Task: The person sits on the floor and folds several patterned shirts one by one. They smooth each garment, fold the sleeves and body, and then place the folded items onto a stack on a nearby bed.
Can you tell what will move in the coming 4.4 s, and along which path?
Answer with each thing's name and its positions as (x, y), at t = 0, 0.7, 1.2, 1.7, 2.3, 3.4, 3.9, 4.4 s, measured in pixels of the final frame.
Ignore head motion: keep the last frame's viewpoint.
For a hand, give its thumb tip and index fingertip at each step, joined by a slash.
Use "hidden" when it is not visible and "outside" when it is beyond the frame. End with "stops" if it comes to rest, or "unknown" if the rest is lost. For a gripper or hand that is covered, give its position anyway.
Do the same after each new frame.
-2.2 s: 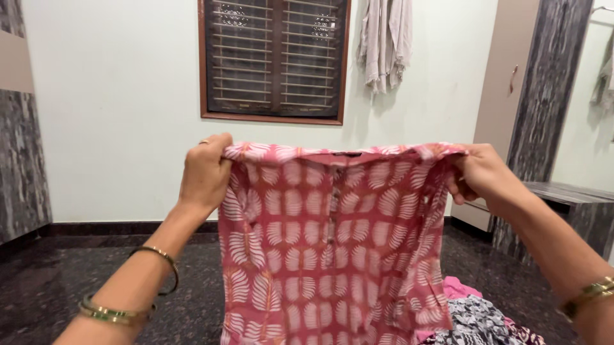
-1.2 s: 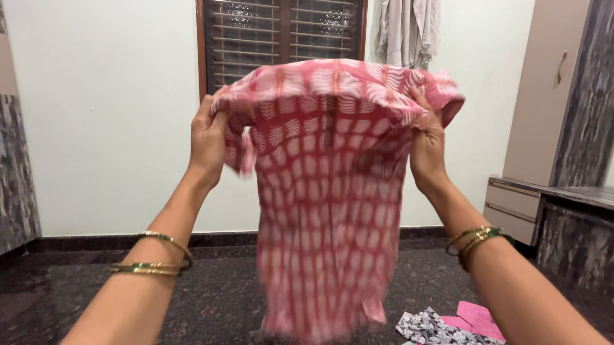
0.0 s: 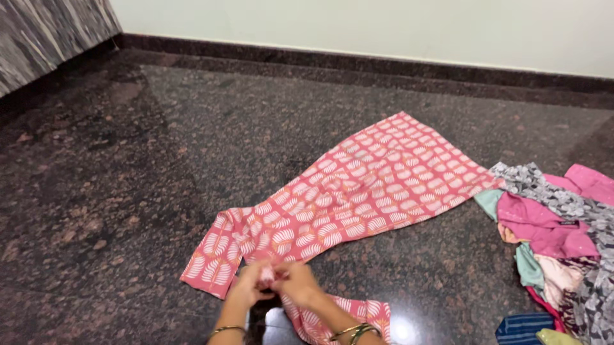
pink leaf-patterned tunic: (350, 196) (274, 229) (275, 247) (269, 270) (267, 260) (267, 252) (259, 235) (257, 244)
left hand: (266, 257)/(267, 262) (182, 277)/(176, 256) outside/(187, 311) outside outside outside (48, 277)/(46, 266) (103, 325)/(96, 318)
right hand: (278, 283)/(276, 274) (356, 271)/(354, 253) (381, 293)/(389, 269) (379, 324)/(378, 297) (343, 303)/(337, 286) (311, 307)/(298, 298) (301, 238)/(297, 232) (307, 261)/(308, 245)

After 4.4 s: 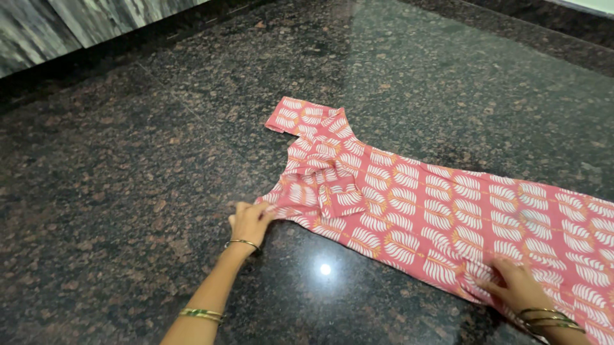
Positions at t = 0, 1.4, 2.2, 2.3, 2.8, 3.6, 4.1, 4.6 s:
pink leaf-patterned tunic: (441, 230) (390, 253) (428, 256) (423, 256) (419, 255) (415, 259) (434, 289) (430, 281)
left hand: (276, 217)/(273, 207) (230, 247)/(224, 225) (262, 263)/(264, 250) (261, 269)/(267, 253) (230, 232)/(235, 220) (400, 311)/(390, 284) (408, 312)/(402, 302) (445, 337)/(457, 307)
right hand: (481, 282)/(490, 265) (332, 144)/(334, 135) (443, 257)/(433, 251) (432, 282)/(423, 276) outside/(501, 335) outside outside outside

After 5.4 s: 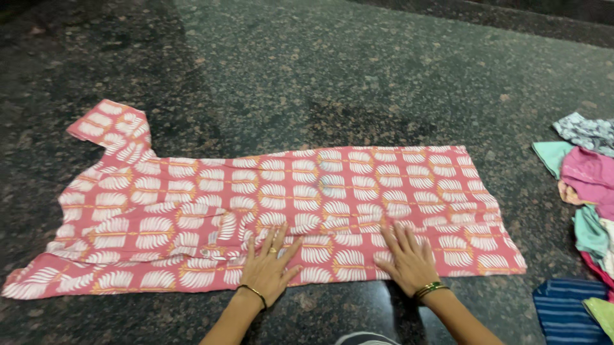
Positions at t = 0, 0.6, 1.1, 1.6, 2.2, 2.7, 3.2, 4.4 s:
pink leaf-patterned tunic: (278, 218) (277, 221) (279, 215) (286, 226) (281, 240) (276, 240) (281, 241) (192, 233)
left hand: (300, 267)/(301, 236) (241, 169)/(243, 155) (234, 179)/(225, 171) (208, 199)/(215, 188) (208, 243)/(214, 228) (213, 245)/(215, 228) (223, 229)/(216, 223) (133, 244)/(126, 229)
right hand: (377, 260)/(384, 224) (371, 191)/(369, 178) (380, 181)/(367, 159) (458, 199)/(453, 193) (454, 237)/(458, 225) (491, 232)/(488, 229) (465, 236)/(466, 229) (159, 183)/(165, 171)

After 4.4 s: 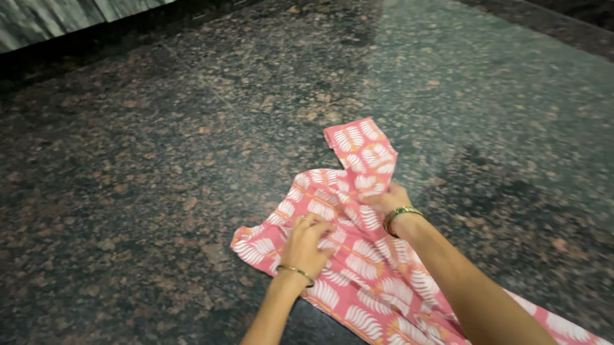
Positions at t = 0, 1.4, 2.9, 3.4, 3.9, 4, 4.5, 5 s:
pink leaf-patterned tunic: (398, 278) (407, 283) (408, 293) (425, 300) (466, 333) (468, 340) outside outside
left hand: (332, 253)/(331, 233) (148, 231)/(159, 229) (288, 191)/(273, 179) (344, 233)/(339, 204) (407, 280)/(419, 260) (452, 318)/(464, 303) (461, 338)/(474, 324) outside/(498, 331)
right hand: (364, 197)/(370, 185) (291, 300)/(289, 268) (367, 242)/(359, 222) (391, 260)/(383, 229) outside/(542, 328) outside/(546, 330) outside outside

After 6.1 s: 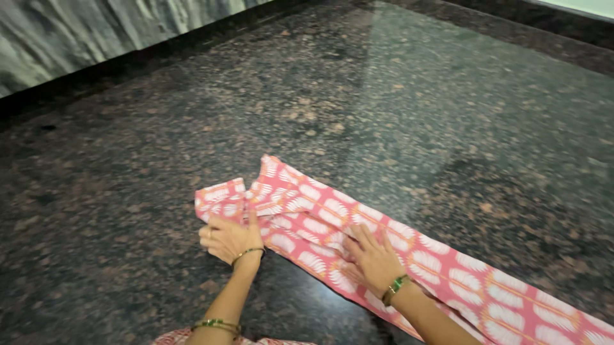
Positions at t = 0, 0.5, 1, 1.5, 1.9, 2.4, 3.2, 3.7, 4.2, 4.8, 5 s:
pink leaf-patterned tunic: (417, 276) (395, 261) (389, 263) (380, 259) (380, 263) (379, 261) (365, 266) (381, 261) (392, 268) stops
left hand: (252, 210)/(218, 223) (210, 212)/(211, 210) (191, 206)/(211, 193) (188, 193)/(197, 176) (288, 236)/(290, 227) (253, 222)/(259, 214) (271, 207)/(254, 202) (269, 228)/(263, 206) (290, 245)/(282, 222) (273, 178)/(260, 187) (265, 169)/(260, 173)
right hand: (346, 266)/(347, 239) (335, 262)/(340, 255) (338, 264)/(341, 257) (338, 266)/(339, 255) (309, 245)/(322, 199) (309, 214)/(311, 220) (209, 177)/(211, 184) (362, 238)/(369, 229) (383, 247)/(382, 218) (375, 261)/(379, 227) (382, 254)/(385, 220)

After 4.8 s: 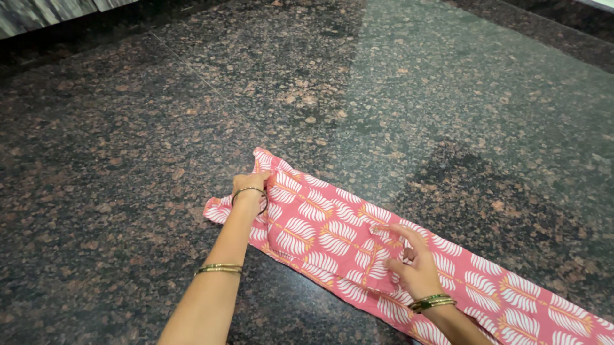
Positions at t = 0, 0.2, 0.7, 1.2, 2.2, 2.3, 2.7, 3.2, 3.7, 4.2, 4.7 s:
pink leaf-patterned tunic: (408, 273) (409, 271) (408, 277) (410, 278) (392, 281) (394, 282) (462, 310) (421, 289) (426, 287) (423, 287) (460, 295)
left hand: (269, 171)/(254, 180) (260, 160)/(254, 164) (265, 185)/(262, 183) (329, 242)/(320, 204) outside/(544, 341) outside/(545, 341) (509, 309)/(506, 282) (442, 267)/(428, 261) (458, 253)/(447, 242) (453, 288)/(459, 262) outside
right hand: (388, 266)/(391, 229) (398, 260)/(402, 222) (418, 264)/(426, 229) (418, 275)/(414, 244) outside outside outside (451, 320)/(461, 298) outside/(552, 323) outside/(609, 333) (508, 326)/(512, 302)

